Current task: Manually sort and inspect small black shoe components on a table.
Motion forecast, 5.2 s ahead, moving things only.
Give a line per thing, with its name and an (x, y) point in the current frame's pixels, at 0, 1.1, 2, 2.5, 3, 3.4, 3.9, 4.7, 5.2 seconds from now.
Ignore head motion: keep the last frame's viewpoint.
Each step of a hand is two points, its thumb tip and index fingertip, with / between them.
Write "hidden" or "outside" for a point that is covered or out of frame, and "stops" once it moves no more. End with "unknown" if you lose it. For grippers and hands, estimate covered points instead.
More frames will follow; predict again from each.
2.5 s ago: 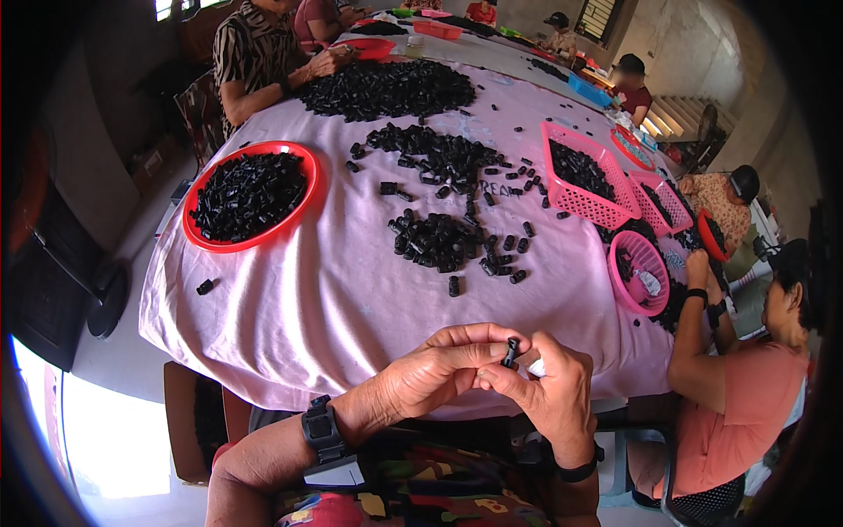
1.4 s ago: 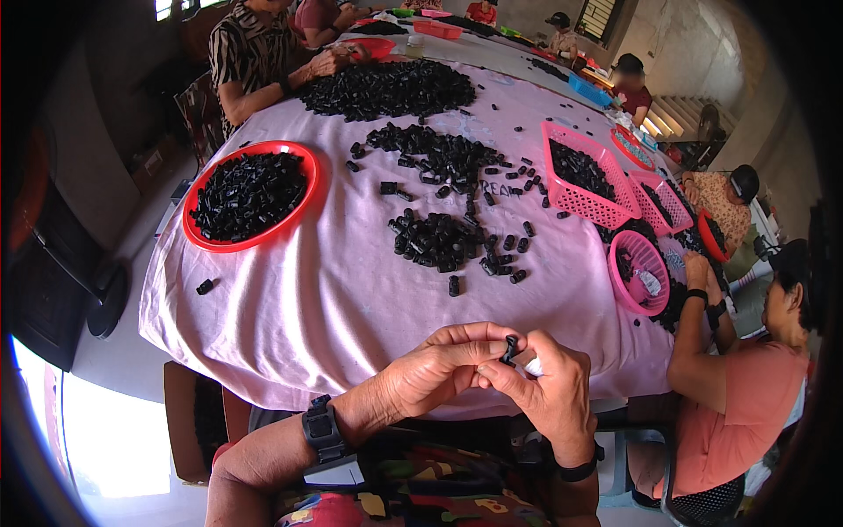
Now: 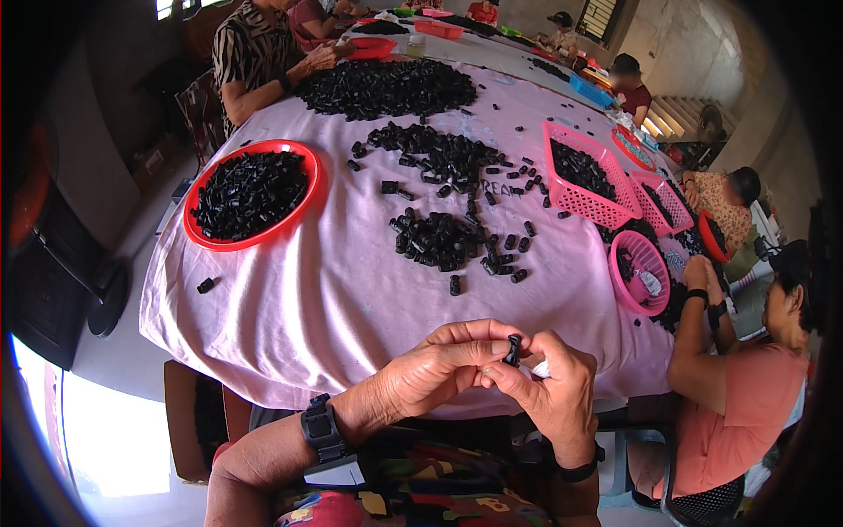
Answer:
small trimming knife with white handle: (539, 369) (531, 364) (524, 362) (523, 361) (524, 361) (523, 360) (522, 360) (538, 372) (545, 371)

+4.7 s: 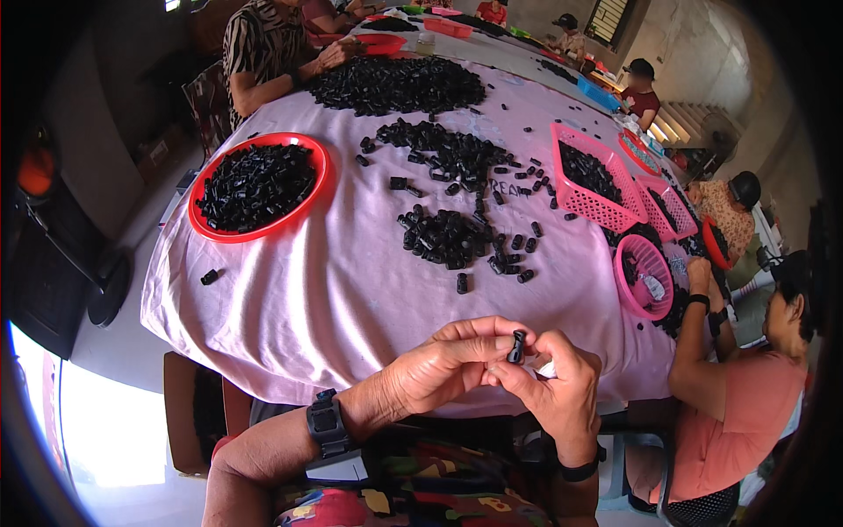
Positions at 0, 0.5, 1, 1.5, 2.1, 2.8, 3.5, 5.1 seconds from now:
small black plastic shoe component: (518, 347) (521, 351) (524, 354) (522, 351) (526, 344) (525, 353) (527, 351) (530, 361)
small trimming knife with white handle: (544, 369) (551, 368) (548, 366) (565, 376) (559, 384) (564, 386) (573, 386) (582, 380)
left hand: (505, 342)/(527, 336) (508, 347)/(533, 338) (513, 349)/(537, 342) (512, 346)/(537, 339) (517, 358)/(532, 346) (510, 341)/(531, 341) (508, 340)/(530, 338) (515, 353)/(537, 344)
right hand: (495, 368)/(527, 354) (497, 371)/(536, 356) (491, 374)/(539, 360) (500, 371)/(549, 339) (511, 366)/(535, 330) (512, 369)/(538, 334) (531, 363)/(541, 341) (542, 361)/(540, 341)

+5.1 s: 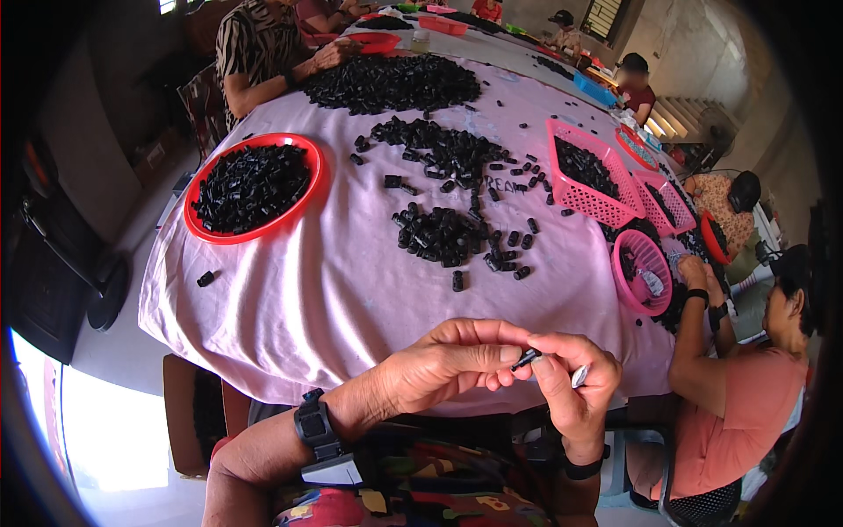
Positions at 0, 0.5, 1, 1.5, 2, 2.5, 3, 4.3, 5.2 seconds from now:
small trimming knife with white handle: (578, 377) (563, 382) (552, 369) (546, 364) (545, 365) (541, 363) stops
right hand: (537, 358)/(535, 339) (519, 364)/(533, 330) (491, 376)/(537, 352) (485, 376)/(538, 360) stops

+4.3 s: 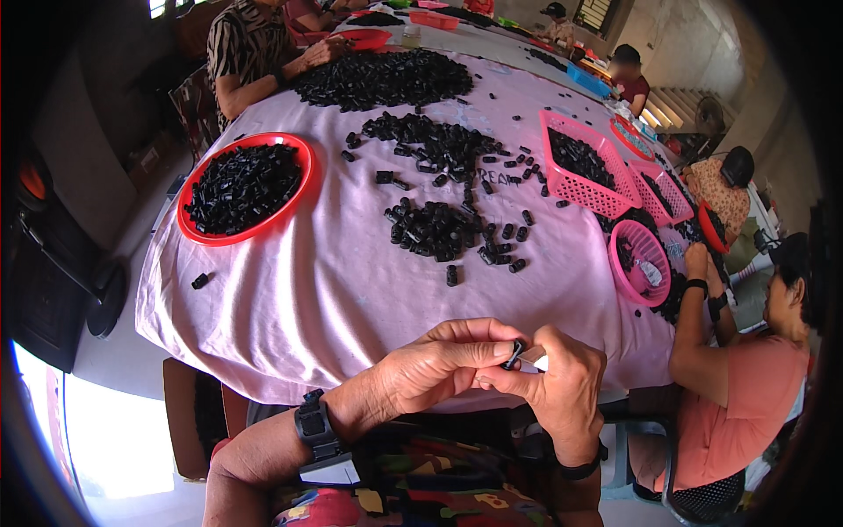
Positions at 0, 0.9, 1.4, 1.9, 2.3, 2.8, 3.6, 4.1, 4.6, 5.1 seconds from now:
small black plastic shoe component: (515, 353) (512, 351) (510, 348) (510, 343) (507, 342) (516, 338) (512, 335) (511, 334) stops
small trimming knife with white handle: (539, 360) (535, 357) (531, 358) (542, 372) (552, 373) (554, 369) (545, 368) (540, 363) (533, 357) (534, 357)
left hand: (502, 347)/(519, 338) (500, 344)/(518, 337) (501, 341)/(516, 332) (498, 337)/(515, 331) (495, 325)/(513, 326) (498, 329)/(521, 325) (499, 332)/(520, 327) (496, 329)/(515, 327) (495, 327)/(509, 324) (493, 325)/(508, 324)
right hand: (479, 372)/(538, 361) (479, 370)/(536, 359) (475, 372)/(529, 358) (500, 362)/(515, 317) (510, 355)/(523, 327) (513, 346)/(528, 340) (503, 349)/(524, 344) (499, 346)/(519, 340) (494, 344)/(513, 338) (494, 345)/(513, 336)

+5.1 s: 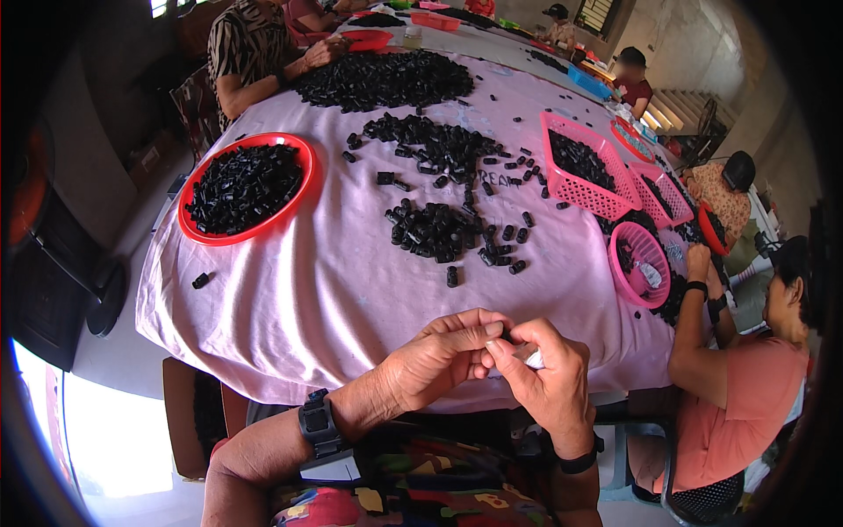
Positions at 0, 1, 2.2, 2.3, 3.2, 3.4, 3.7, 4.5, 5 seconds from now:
small black plastic shoe component: (506, 332) (515, 342) (512, 341) (509, 341) (514, 351) (516, 355) (517, 355) (517, 356) (515, 347)
small trimming knife with white handle: (533, 358) (552, 380) (547, 387) (543, 389) (545, 367) (543, 364) (541, 362) (539, 364) (556, 374)
left hand: (493, 326)/(508, 325) (498, 339)/(522, 329) (498, 336)/(521, 329) (497, 335)/(519, 329) (502, 344)/(528, 339) (505, 345)/(532, 341) (508, 345)/(533, 343) (510, 348)/(530, 344) (507, 344)/(526, 339)
right hand: (494, 346)/(513, 337) (503, 364)/(529, 343) (508, 356)/(522, 329) (508, 354)/(520, 331) (483, 380)/(532, 353) (482, 379)/(534, 354) (479, 377)/(536, 357) (480, 376)/(531, 359) (501, 367)/(534, 329)

